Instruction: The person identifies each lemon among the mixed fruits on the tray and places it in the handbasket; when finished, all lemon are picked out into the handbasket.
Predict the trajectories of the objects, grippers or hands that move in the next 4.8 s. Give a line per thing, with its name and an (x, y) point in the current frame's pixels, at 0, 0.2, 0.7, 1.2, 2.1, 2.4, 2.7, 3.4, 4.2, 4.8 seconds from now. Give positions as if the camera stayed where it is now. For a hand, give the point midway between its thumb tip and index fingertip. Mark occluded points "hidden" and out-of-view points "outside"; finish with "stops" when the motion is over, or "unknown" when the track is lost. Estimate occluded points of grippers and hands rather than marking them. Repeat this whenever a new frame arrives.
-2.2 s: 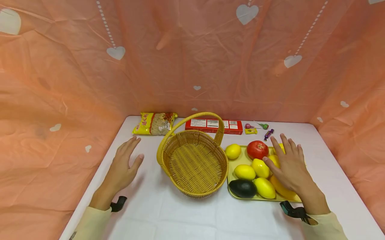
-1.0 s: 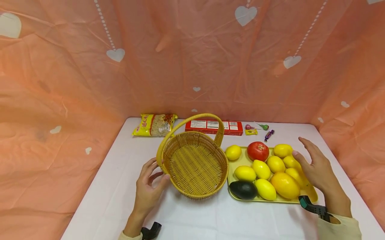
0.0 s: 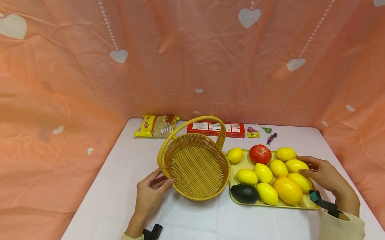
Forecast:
yellow lemon: (297, 166) (297, 166) (291, 154) (246, 156) (187, 174) (184, 175) (184, 180) stops
right hand: (295, 165) (295, 165) (292, 153) (246, 155) (185, 173) (180, 174) (181, 169) (220, 162) (286, 155) (296, 167)

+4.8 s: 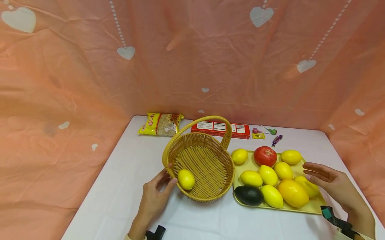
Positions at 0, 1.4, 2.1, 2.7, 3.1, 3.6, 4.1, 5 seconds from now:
yellow lemon: (307, 186) (262, 167) (209, 187) (203, 189) (205, 182) stops
yellow lemon: (283, 171) (283, 171) (283, 171) (283, 171) (283, 171) (283, 171) (283, 171) (283, 161)
right hand: (302, 171) (262, 166) (206, 186) (204, 183) (255, 156) (291, 162) (281, 168) (283, 160)

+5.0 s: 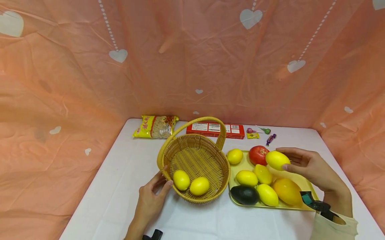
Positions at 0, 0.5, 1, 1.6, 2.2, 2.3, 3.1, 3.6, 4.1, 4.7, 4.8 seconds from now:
yellow lemon: (277, 160) (250, 166) (219, 179) (199, 190) (204, 189) stops
yellow lemon: (263, 174) (263, 174) (263, 174) (263, 174) (263, 174) (263, 174) (263, 174) (260, 176) (265, 163) (241, 167) (234, 168)
right hand: (277, 159) (249, 165) (216, 179) (195, 189) (226, 167) (237, 163) (267, 170) (257, 175) (265, 161) (241, 165) (234, 166)

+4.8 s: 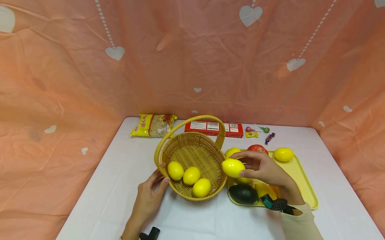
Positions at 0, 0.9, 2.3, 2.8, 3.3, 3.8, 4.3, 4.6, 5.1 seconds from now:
yellow lemon: (233, 168) (212, 177) (205, 182) stops
yellow lemon: (283, 155) (283, 155) (283, 155) (283, 155) (283, 155) (283, 157) (287, 156) (280, 150) (230, 172)
left hand: (164, 171) (164, 172) (164, 173) (163, 174) (171, 188) (175, 187) stops
right hand: (233, 166) (208, 177) (258, 151) (295, 149) (292, 148) (283, 152) (286, 153) (281, 150) (230, 169)

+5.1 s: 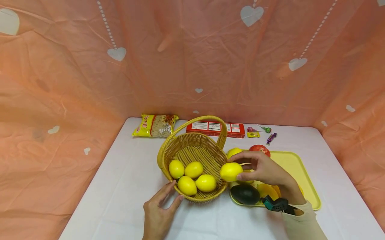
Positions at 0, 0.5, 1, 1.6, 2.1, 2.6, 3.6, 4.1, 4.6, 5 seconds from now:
yellow lemon: (232, 172) (205, 187) (194, 190) (191, 187) stops
yellow lemon: (267, 193) (267, 193) (267, 193) (267, 193) (267, 193) (267, 194) (263, 182) (236, 171) (218, 174) (211, 181)
right hand: (231, 169) (203, 187) (189, 188) (226, 168) (258, 181) (260, 197) (260, 180) (237, 167) (216, 172) (205, 176)

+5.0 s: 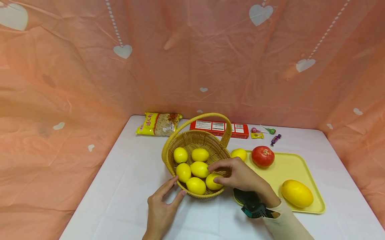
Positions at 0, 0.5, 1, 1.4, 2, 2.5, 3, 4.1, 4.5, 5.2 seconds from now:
yellow lemon: (246, 176) (246, 176) (246, 176) (246, 175) (248, 169) (224, 177) (208, 184) (201, 187) stops
yellow lemon: (238, 155) (238, 155) (238, 155) (238, 155) (238, 155) (238, 155) (238, 155) (238, 155) (238, 155) (242, 162)
right hand: (209, 176) (240, 165) (254, 168) (244, 175) (248, 167) (224, 175) (205, 184) (239, 150) (237, 149) (235, 163)

